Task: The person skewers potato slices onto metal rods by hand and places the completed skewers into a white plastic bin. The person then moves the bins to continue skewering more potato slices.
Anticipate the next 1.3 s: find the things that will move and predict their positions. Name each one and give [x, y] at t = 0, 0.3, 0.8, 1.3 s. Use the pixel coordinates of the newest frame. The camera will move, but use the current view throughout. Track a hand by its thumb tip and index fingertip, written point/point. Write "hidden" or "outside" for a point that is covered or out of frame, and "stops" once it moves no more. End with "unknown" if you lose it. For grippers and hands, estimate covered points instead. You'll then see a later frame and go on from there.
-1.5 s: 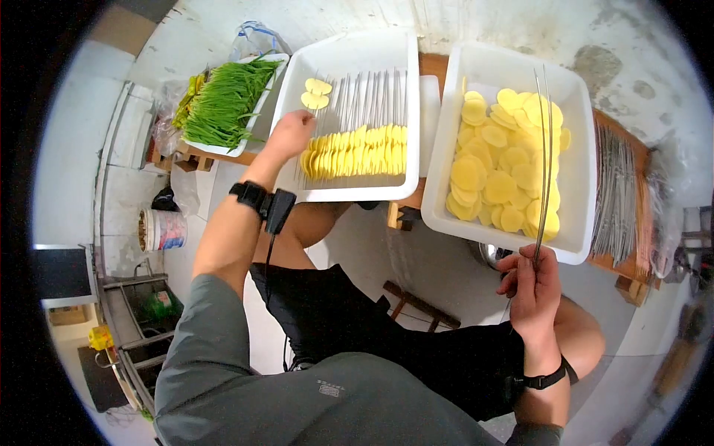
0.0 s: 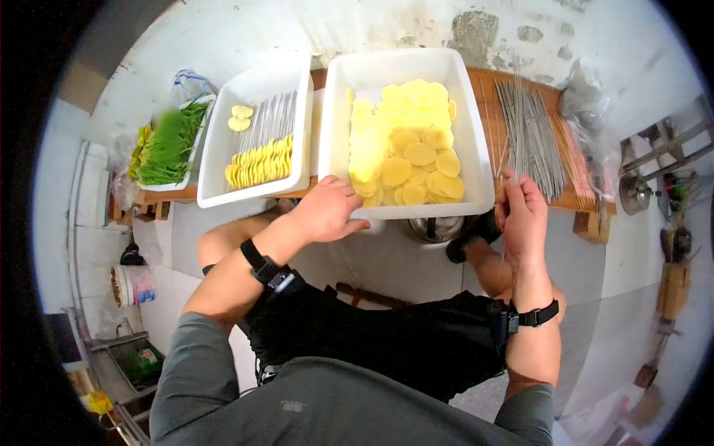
bunch of thin metal skewers: [510, 156] [511, 141] [497, 143] [481, 167]
round yellow potato slice: hidden hidden [409, 118] [386, 127]
left hand: [365, 221]/[354, 208] [400, 146]/[390, 141] [409, 123]/[404, 125] [384, 125]/[387, 126]
right hand: [510, 176]/[501, 172] [513, 166]/[502, 161] [497, 182]/[490, 172] [482, 204]/[478, 197]

